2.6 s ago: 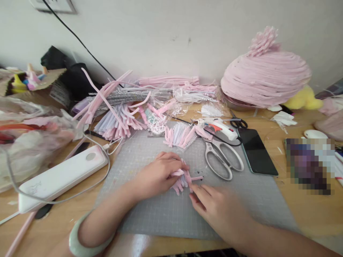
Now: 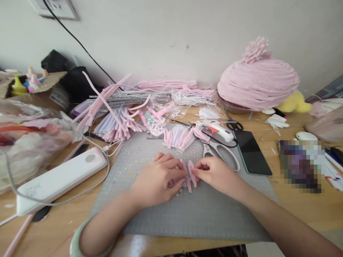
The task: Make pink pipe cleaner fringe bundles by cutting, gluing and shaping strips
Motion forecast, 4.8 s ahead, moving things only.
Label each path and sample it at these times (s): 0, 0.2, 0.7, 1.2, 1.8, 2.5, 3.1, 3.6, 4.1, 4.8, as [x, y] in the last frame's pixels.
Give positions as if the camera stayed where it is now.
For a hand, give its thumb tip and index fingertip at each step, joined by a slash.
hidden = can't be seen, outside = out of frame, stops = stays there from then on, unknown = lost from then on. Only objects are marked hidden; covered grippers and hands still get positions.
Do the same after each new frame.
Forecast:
left hand: [184, 180]/[188, 180] [183, 181]/[185, 183] [183, 180]/[185, 182] [181, 182]/[186, 178] [181, 182]/[187, 177] [181, 179]/[182, 172] [180, 178]/[185, 170] [180, 178]/[187, 173] stops
right hand: [194, 169]/[196, 179] [193, 171]/[195, 181] [193, 168]/[190, 172] [194, 178]/[187, 166] [192, 181]/[187, 166] [193, 181]/[188, 166] [194, 181]/[186, 165] [192, 177]/[186, 167] [190, 177]/[185, 170] [196, 182]/[188, 178]

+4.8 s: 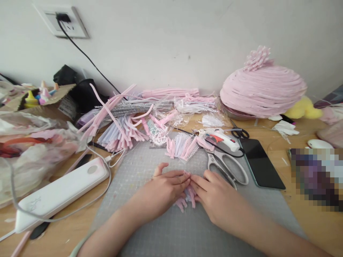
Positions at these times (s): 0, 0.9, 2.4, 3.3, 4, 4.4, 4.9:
pink and lavender pipe cleaner fringe bundle: [186, 195] [183, 191] [181, 162] [164, 146] [158, 142] [142, 135] [151, 139]
large silver scissors: [218, 160] [218, 160] [218, 160] [217, 161] [229, 186] [196, 168] [195, 169]
left hand: [184, 193]/[193, 184] [173, 200]/[163, 198] [184, 180]/[183, 180] [169, 157]/[168, 163] [164, 154]/[164, 160] [145, 144]/[147, 147] [155, 150]/[153, 161]
right hand: [201, 196]/[192, 191] [203, 192]/[204, 196] [206, 175]/[201, 177] [221, 168]/[231, 175] [237, 202]/[221, 218] [215, 189]/[187, 190] [216, 206]/[189, 191]

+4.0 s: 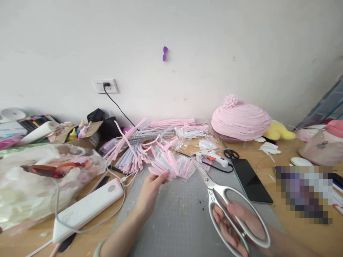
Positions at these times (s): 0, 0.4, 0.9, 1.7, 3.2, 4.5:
pink and lavender pipe cleaner fringe bundle: [164, 161] [153, 157] [159, 159] [159, 160] [186, 173] [175, 164]
large silver scissors: [221, 198] [193, 182] [192, 183] [193, 189] [213, 166] [195, 179]
left hand: [168, 170]/[168, 176] [155, 163]/[156, 166] [162, 168]/[161, 177] [161, 168]/[160, 179] [183, 182]/[183, 191] [170, 172]/[171, 182]
right hand: [222, 205]/[214, 224] [202, 190]/[186, 200] [202, 200]/[188, 201] [188, 204]/[192, 206] [196, 180]/[204, 178] [201, 184]/[200, 169]

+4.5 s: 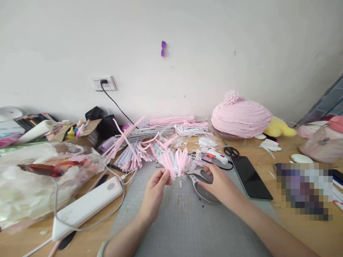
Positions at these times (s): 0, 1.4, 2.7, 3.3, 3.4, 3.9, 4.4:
pink and lavender pipe cleaner fringe bundle: [175, 162] [184, 182] [182, 178] [181, 177] [181, 178] [183, 180] [192, 197]
left hand: [170, 170]/[170, 180] [172, 176]/[170, 188] [171, 172]/[170, 177] [169, 170]/[170, 177] [170, 171]/[170, 177] [169, 173]/[171, 178] [178, 189]/[181, 187]
right hand: [200, 181]/[200, 167] [201, 179]/[199, 177] [198, 186]/[197, 181] [199, 183]/[196, 179] [200, 183]/[196, 178] [198, 181]/[197, 180] [191, 190]/[189, 197]

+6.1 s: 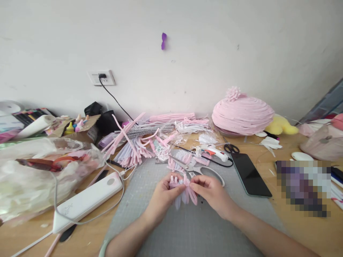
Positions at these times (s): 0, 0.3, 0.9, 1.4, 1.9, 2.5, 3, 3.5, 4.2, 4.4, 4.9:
pink and lavender pipe cleaner fringe bundle: [183, 190] [184, 191] [186, 185] [187, 188] [185, 188] [187, 186] [186, 186] [186, 188] [183, 184] [179, 178] [180, 178]
left hand: [188, 184]/[182, 183] [187, 185]/[182, 184] [184, 178]/[186, 174] [186, 180]/[189, 178] [185, 181]/[187, 177] [182, 177]/[185, 177] [183, 177]/[188, 181] [183, 179]/[188, 182] [186, 180]/[189, 177] [181, 175]/[183, 171] [181, 175]/[184, 170]
right hand: [189, 184]/[190, 190] [188, 183]/[191, 191] [193, 176]/[194, 184] [191, 179]/[188, 182] [199, 168]/[191, 181] [191, 177]/[194, 185] [192, 177]/[191, 183] [192, 179]/[193, 187] [190, 180]/[189, 181] [190, 182]/[187, 179] [199, 170]/[203, 186]

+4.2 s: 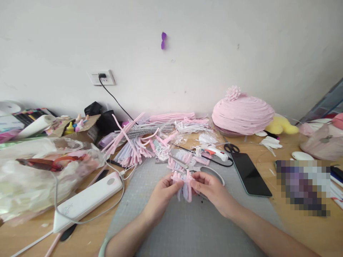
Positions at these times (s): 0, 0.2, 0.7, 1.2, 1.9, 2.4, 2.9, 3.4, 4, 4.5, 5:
pink and lavender pipe cleaner fringe bundle: [183, 184] [179, 178] [180, 178] [181, 179] [183, 184] [185, 187] [181, 180] [184, 182] [183, 176] [183, 179] [182, 186]
left hand: [186, 180]/[189, 177] [181, 175]/[183, 171] [181, 175]/[184, 170] [182, 175]/[184, 170] [185, 180]/[184, 176] [187, 182]/[183, 183] [181, 177]/[180, 176] [177, 186]/[190, 186] [186, 181]/[187, 187] [189, 184]/[190, 182] [191, 189]/[190, 187]
right hand: [190, 180]/[188, 181] [190, 181]/[187, 178] [199, 170]/[203, 185] [196, 173]/[196, 182] [193, 179]/[191, 179] [192, 183]/[191, 189] [193, 176]/[188, 183] [195, 176]/[196, 185] [194, 175]/[194, 181] [192, 181]/[192, 189] [189, 182]/[194, 190]

